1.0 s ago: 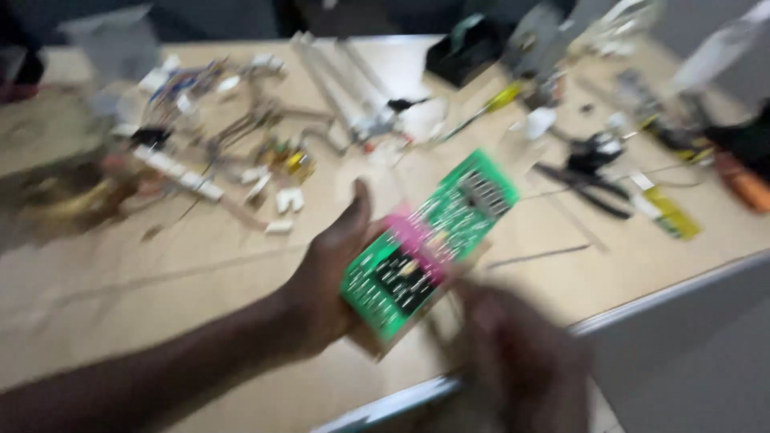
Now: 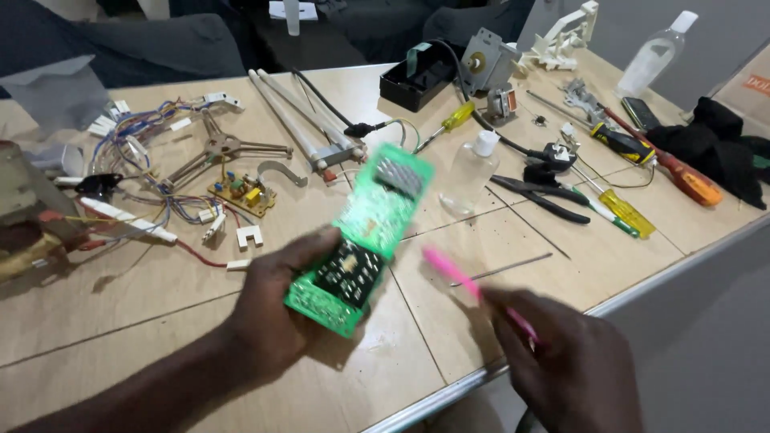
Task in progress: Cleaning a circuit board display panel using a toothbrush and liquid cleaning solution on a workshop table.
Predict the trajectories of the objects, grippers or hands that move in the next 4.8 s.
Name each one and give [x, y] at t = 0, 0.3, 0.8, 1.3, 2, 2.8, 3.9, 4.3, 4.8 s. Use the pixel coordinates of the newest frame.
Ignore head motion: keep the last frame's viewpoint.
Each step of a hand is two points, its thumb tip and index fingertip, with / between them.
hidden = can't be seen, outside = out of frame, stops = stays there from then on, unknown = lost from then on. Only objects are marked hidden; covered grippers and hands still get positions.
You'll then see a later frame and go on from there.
green circuit board with digital display: [363, 241] [372, 239] [375, 245] [358, 228] [360, 223] [366, 234] [354, 226] [361, 228] [354, 230]
pink toothbrush: [476, 292] [482, 275] [400, 270] [349, 337] [369, 340] [350, 306] [362, 337] [341, 335] [355, 326]
left hand: [336, 234]/[364, 238] [328, 210]/[373, 240] [314, 206]/[389, 237] [293, 202]/[372, 228] [290, 197]/[371, 222] [295, 198]/[384, 227] [304, 198]/[367, 225] [342, 253]/[351, 212] [295, 199]/[376, 225]
right hand: [492, 317]/[478, 295] [499, 294]/[493, 277] [401, 320]/[391, 328] [384, 358]/[366, 340] [412, 363]/[388, 340] [374, 347]/[369, 314] [397, 358]/[378, 342] [360, 372]/[367, 334] [390, 356]/[378, 329]

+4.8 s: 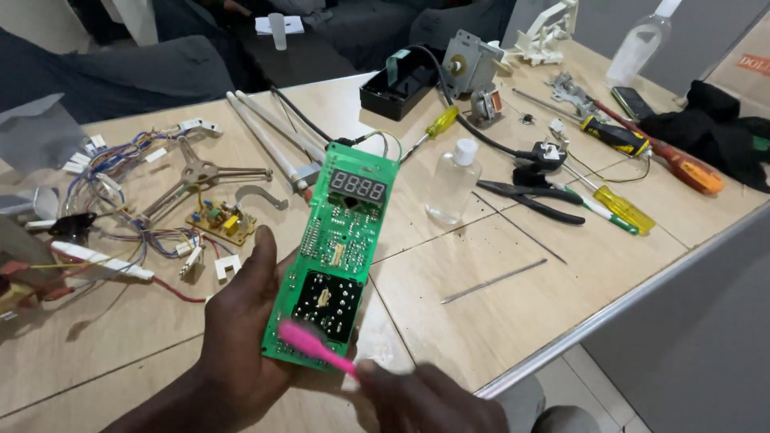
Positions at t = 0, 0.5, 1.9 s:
pink toothbrush: [337, 360] [324, 381] [357, 325]
right hand: [376, 389]/[362, 360] [362, 401]/[357, 385] [395, 345]/[383, 322]

